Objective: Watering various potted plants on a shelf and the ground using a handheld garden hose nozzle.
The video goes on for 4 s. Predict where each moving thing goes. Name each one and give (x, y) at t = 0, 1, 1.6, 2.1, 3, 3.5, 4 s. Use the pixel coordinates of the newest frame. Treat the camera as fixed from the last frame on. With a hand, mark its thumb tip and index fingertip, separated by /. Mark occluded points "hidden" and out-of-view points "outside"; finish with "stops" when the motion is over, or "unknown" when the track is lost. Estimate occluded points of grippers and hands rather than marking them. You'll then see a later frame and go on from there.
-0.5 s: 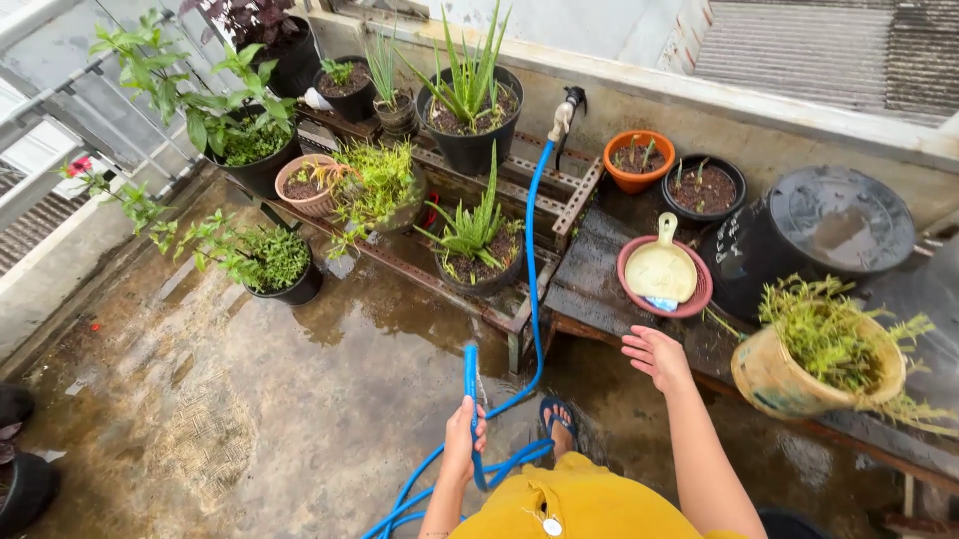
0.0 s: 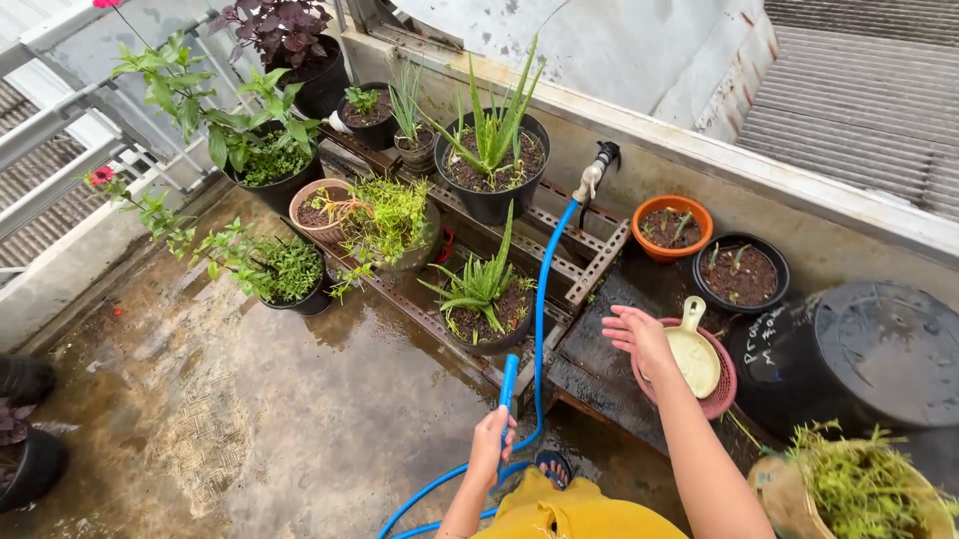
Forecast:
blue garden hose: (506, 392) (537, 308) (546, 310) (540, 311) (510, 377) (476, 435) (493, 480)
left hand: (505, 406)/(514, 427) (533, 316)/(540, 334) (543, 321)/(548, 337) (535, 322)/(543, 339) (501, 389)/(505, 401) (465, 450)/(472, 463) (476, 484)/(479, 477)
right hand: (624, 314)/(611, 309) (576, 194)/(593, 178) (558, 182)/(587, 172) (553, 175)/(580, 170) (622, 360)/(602, 332) (556, 492)/(540, 467) outside/(545, 526)

